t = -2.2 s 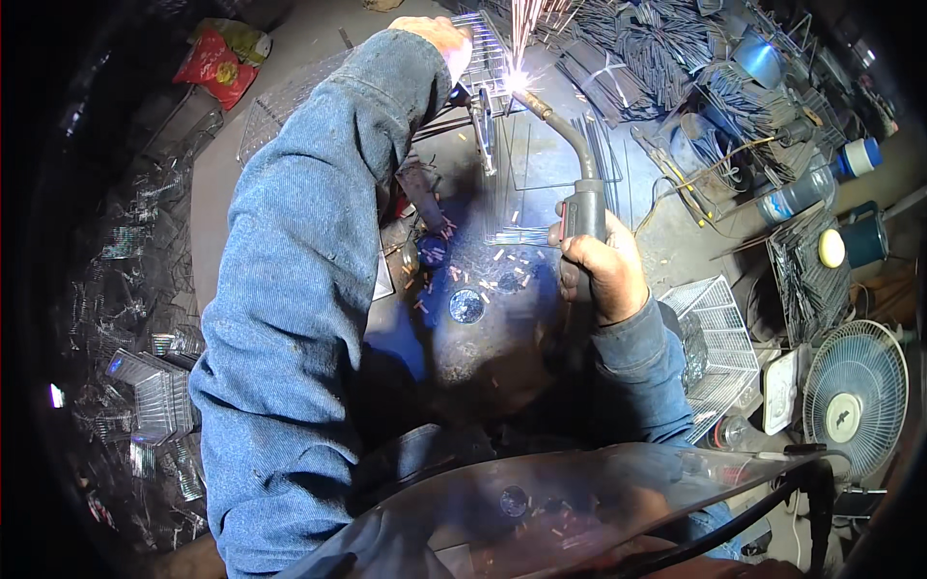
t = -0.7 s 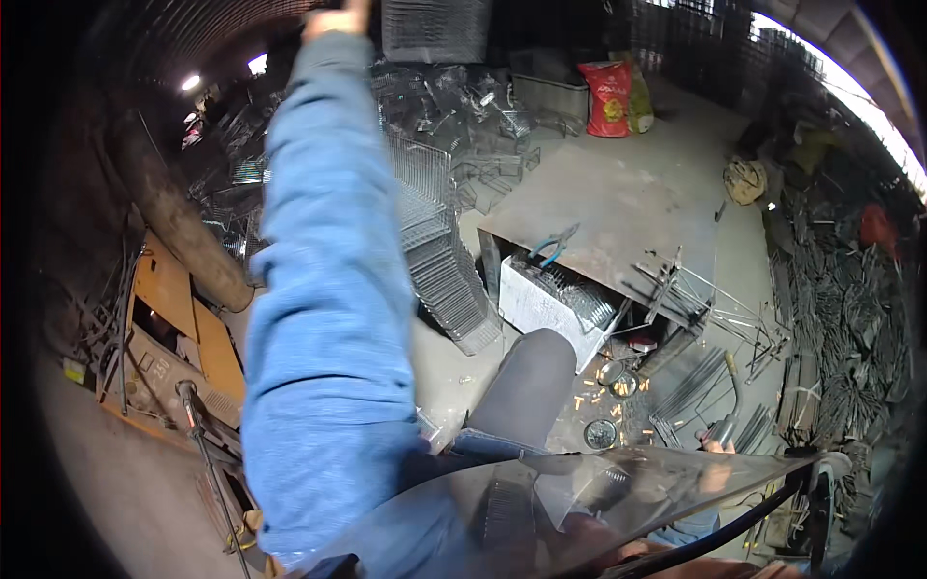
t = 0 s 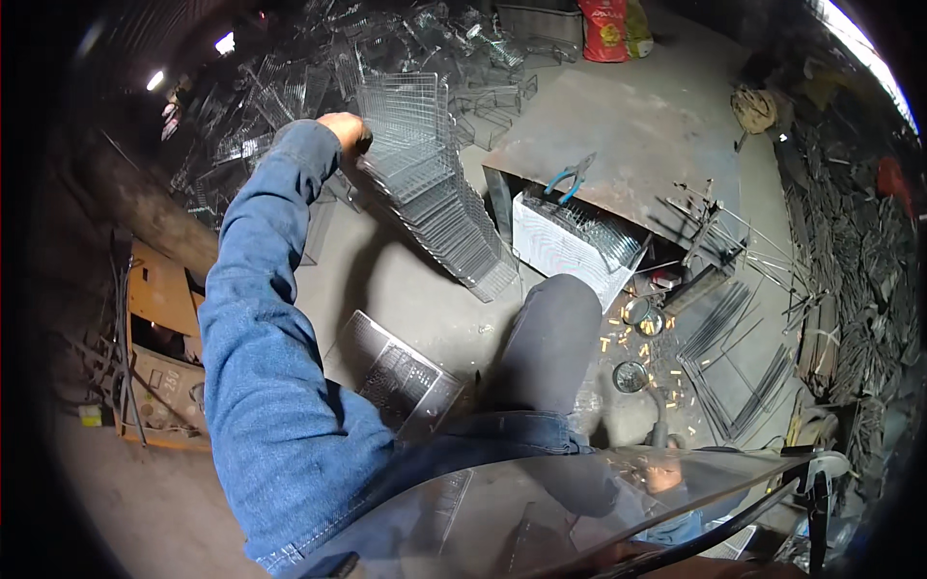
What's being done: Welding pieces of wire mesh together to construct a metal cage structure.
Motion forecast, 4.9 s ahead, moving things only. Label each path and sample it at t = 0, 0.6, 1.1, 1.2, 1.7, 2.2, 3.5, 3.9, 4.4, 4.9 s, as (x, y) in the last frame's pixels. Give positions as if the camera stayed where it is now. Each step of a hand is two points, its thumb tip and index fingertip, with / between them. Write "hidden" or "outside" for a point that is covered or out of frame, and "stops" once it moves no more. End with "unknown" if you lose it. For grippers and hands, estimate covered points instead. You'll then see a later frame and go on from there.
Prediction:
MIG welding torch: (660, 430) (610, 440) (617, 431) stops
bent wire mesh cage body: (403, 123) (344, 48) (698, 105) (782, 186) (772, 208) (775, 224) (774, 225) (770, 216) (771, 221) (802, 223)
rotating metal rod welding jig: (731, 249) (731, 249) (731, 249) (731, 249) (731, 249) (731, 249) (731, 249) (749, 260) (743, 265) (779, 296)
left hand: (353, 160)/(361, 148) (293, 71)/(315, 48) (577, 56)/(591, 61) (692, 133)/(692, 132) (723, 160)/(713, 166) (709, 175)/(700, 180) (705, 192)/(697, 197) (720, 239)/(709, 231) (400, 378)/(390, 383) (449, 373)/(439, 369)
right hand: (650, 457)/(652, 444) (602, 465)/(619, 454) (782, 358)/(788, 347) (869, 337)/(853, 314) (852, 260)/(847, 262) (844, 290)/(831, 292) (839, 294)/(834, 293) (793, 301)/(794, 309) (767, 325)/(772, 320) (802, 336)/(810, 338)

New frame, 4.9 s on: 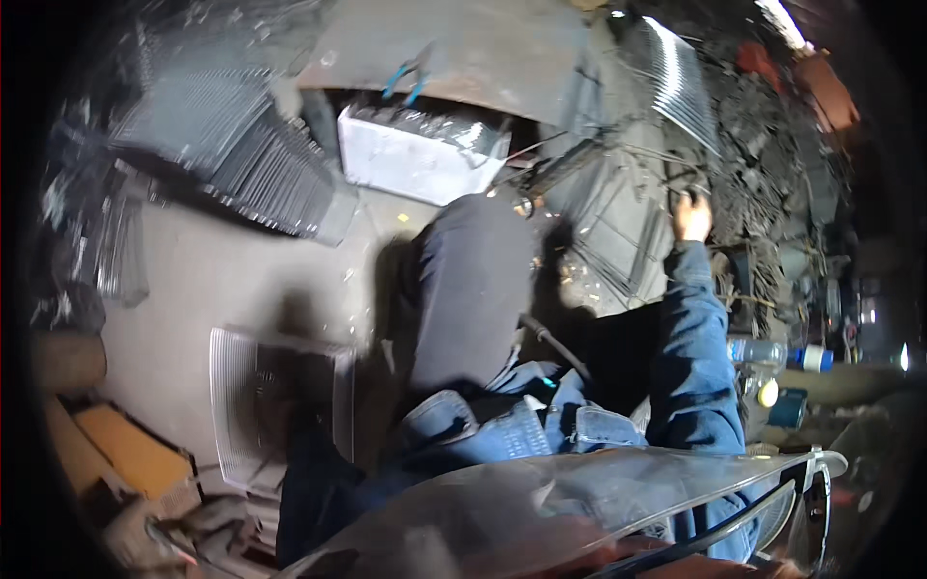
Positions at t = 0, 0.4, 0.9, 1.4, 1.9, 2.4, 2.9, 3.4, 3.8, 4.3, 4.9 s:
MIG welding torch: (547, 337) (547, 337) (547, 337) (547, 337) (547, 337) (547, 337) hidden hidden hidden (579, 299) (714, 271)
bent wire mesh cage body: (666, 90) (679, 86) (650, 92) (666, 94) (666, 94) (671, 97) (650, 100) stops
small square mesh end panel: hidden hidden (267, 381) (287, 308) (609, 191) (653, 159) (632, 155) stops
rotating metal rod welding jig: (645, 156) (671, 143) (635, 146) (636, 134) stops
left hand: (333, 353)/(321, 355) (305, 403)/(292, 403) (237, 379)/(232, 367) (236, 297)/(243, 285) (627, 196)/(624, 138) (667, 151)/(665, 130) (651, 167)/(677, 129) (647, 165)/(673, 125) (643, 161)/(668, 118) stops
right hand: (685, 191)/(692, 191) (685, 198)/(686, 197) (652, 207)/(649, 198) (609, 219)/(605, 212) (611, 234)/(617, 219) (662, 187)/(662, 185) (634, 183)/(634, 181) (633, 181)/(633, 177) (607, 197)/(612, 194) (576, 314)/(573, 283) (700, 295)/(691, 284)

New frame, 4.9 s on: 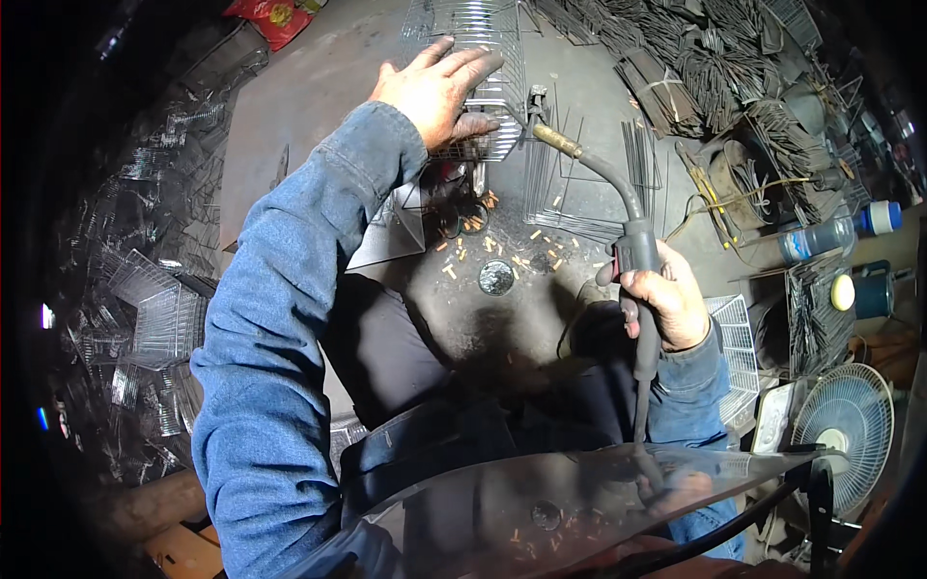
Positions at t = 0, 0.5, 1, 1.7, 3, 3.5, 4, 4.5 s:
MIG welding torch: (637, 239) (627, 232) (629, 233) (622, 226) (656, 180) (624, 166) (623, 174) (623, 176)
bent wire mesh cage body: (466, 65) (466, 63) (465, 61) (466, 57) (469, 41) (445, 47) stops
small square mesh end panel: (485, 133) (483, 131) (482, 131) (482, 130) (546, 93) (568, 72) hidden hidden
rotating metal rod welding jig: (485, 101) (485, 101) (485, 101) (485, 101) (512, 95) (469, 73) (458, 83) (458, 83)
left hand: (489, 129)/(497, 60) (487, 129)/(493, 61) (486, 132)/(486, 59) (492, 125)/(497, 60) (489, 127)/(569, 59) (567, 86)/(574, 40) (562, 84)/(552, 44) (567, 90)/(584, 34)
right hand: (634, 280)/(623, 262) (623, 277)/(608, 254) (626, 273)/(609, 252) (613, 274)/(603, 250) (650, 204)/(635, 187) (605, 189)/(605, 179) (604, 201)/(606, 188) (606, 201)/(610, 183)

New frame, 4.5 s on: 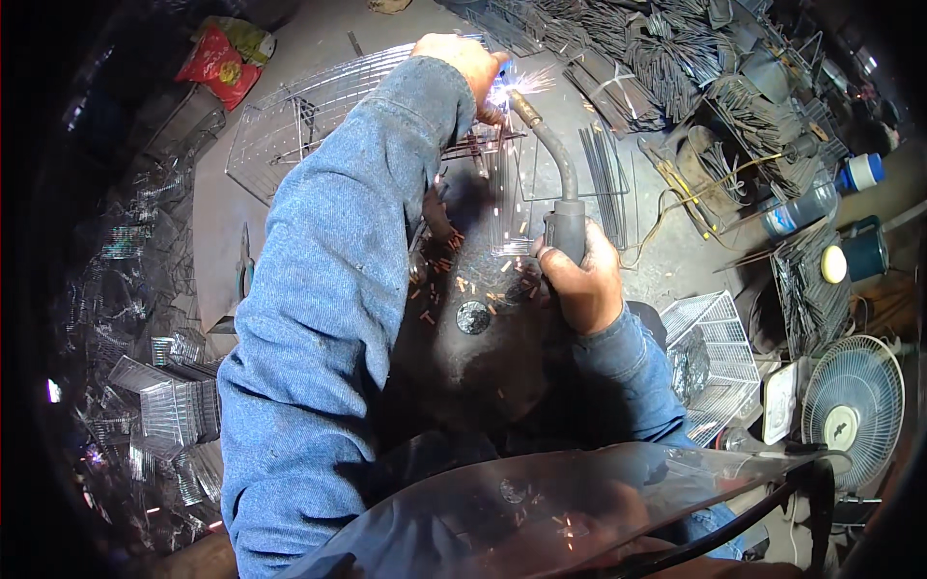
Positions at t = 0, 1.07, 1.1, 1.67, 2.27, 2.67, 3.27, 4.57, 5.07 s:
MIG welding torch: (568, 214) (557, 212) (558, 214) (550, 213) (562, 304) (499, 403) (499, 403) (499, 403) hidden
bent wire mesh cage body: (359, 110) (361, 109) (361, 107) (369, 109) (389, 107) (326, 121) (355, 124) (383, 143) (391, 143)
small square mesh end panel: hidden (476, 83) (477, 82) (488, 82) (506, 90) (408, 50) (412, 54) hidden hidden
wire-framed mesh door panel: hidden hidden hidden hidden hidden hidden (663, 369) (439, 199) (449, 194)
rotating metal rod welding jig: (391, 135) (391, 135) (391, 135) (391, 135) (391, 135) (391, 135) (391, 135) (347, 170) (357, 167)
left hand: (498, 127)/(509, 58) (448, 83)/(457, 50) (444, 76)/(457, 50) (461, 111)/(462, 43) (475, 114)/(470, 44) (258, 98)/(261, 85) (325, 110)/(314, 94) (371, 217)/(365, 180) (390, 208)/(387, 169)
right hand: (551, 249)/(554, 226) (563, 234)/(543, 227) (561, 235)/(542, 228) (538, 240)/(539, 240) (554, 318)/(564, 300) (683, 358)/(686, 360) (696, 382)/(697, 377) (508, 189)/(520, 177) (514, 178)/(522, 173)

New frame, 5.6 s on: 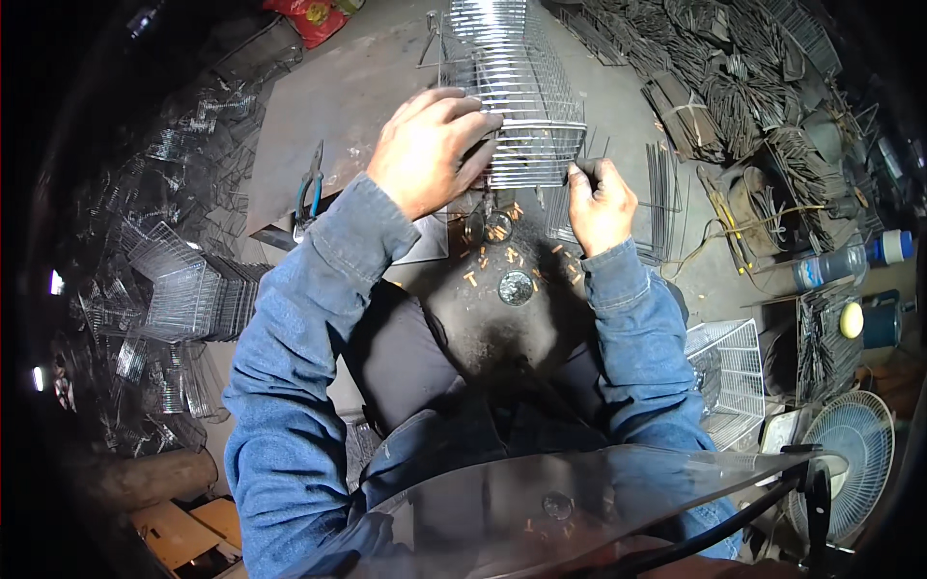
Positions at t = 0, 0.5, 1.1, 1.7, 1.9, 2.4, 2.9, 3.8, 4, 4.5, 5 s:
MIG welding torch: hidden hidden (503, 356) (633, 270) (642, 262) (631, 257) (639, 262) (616, 276) (615, 275) (717, 230) (710, 177)
bent wire mesh cage body: (507, 87) (498, 80) (488, 86) (491, 82) (490, 87) (492, 82) (491, 100) (476, 114) (479, 114) (532, 85) (521, 48)
wire-framed mesh door panel: (530, 153) (515, 155) (496, 158) (480, 154) (481, 155) (483, 157) (480, 155) (467, 157) (467, 156) (561, 146) (617, 80)
rotating metal rod welding jig: (485, 98) (483, 97) (474, 104) (474, 104) (474, 104) hidden hidden hidden hidden hidden (564, 114)
left hand: (487, 146)/(496, 110) (522, 148)/(521, 84) (492, 147)/(496, 88) (482, 145)/(491, 86) (478, 146)/(488, 86) (478, 143)/(487, 87) (474, 151)/(485, 82) (465, 156)/(475, 74) (460, 151)/(478, 75) (526, 156)/(545, 82) (568, 101)/(640, 58)
right hand: (579, 170)/(586, 171) (565, 173)/(573, 164) (511, 357)/(511, 345) (628, 306)/(621, 287) (630, 306)/(622, 283) (622, 301)/(610, 273) (631, 298)/(618, 282) (596, 313)/(579, 298) (591, 317)/(577, 297) (697, 258)/(682, 252) (676, 221)/(670, 214)

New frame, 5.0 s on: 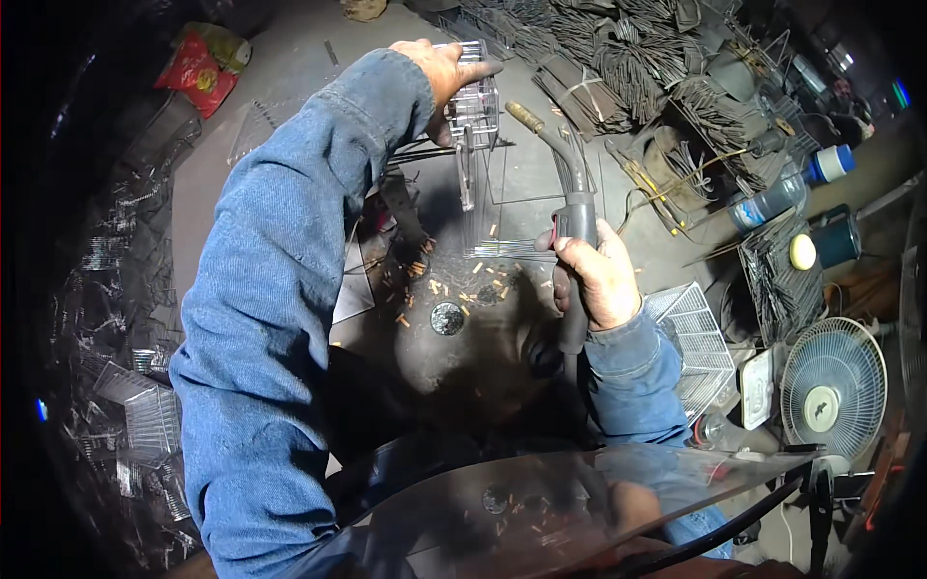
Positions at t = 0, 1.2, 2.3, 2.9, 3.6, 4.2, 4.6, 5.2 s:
MIG welding torch: (578, 206) (560, 205) (568, 221) (643, 227) (624, 207) (623, 206) (571, 268) hidden
bent wire mesh cage body: (369, 98) (345, 108) (350, 108) (367, 130) (367, 139) (370, 136) (372, 120) outside
wire-framed mesh door panel: (478, 98) hidden (475, 89) (441, 179) (435, 187) (436, 183) (481, 133) hidden
rotating metal rod welding jig: (432, 152) (432, 149) (432, 149) (379, 193) (378, 197) (378, 197) (387, 175) (355, 225)
left hand: (431, 139)/(500, 66) (456, 90)/(460, 65) (438, 126)/(459, 52) (369, 191)/(422, 116) (371, 194)/(419, 122) (372, 196)/(423, 123) (359, 154)/(360, 97) (301, 44)/(303, 45)
right hand: (566, 242)/(560, 233) (543, 241)/(546, 224) (554, 255)/(556, 248) (668, 248)/(644, 241) (633, 233)/(630, 228) (634, 234)/(626, 230) (586, 257)/(574, 272) (551, 221)/(536, 235)

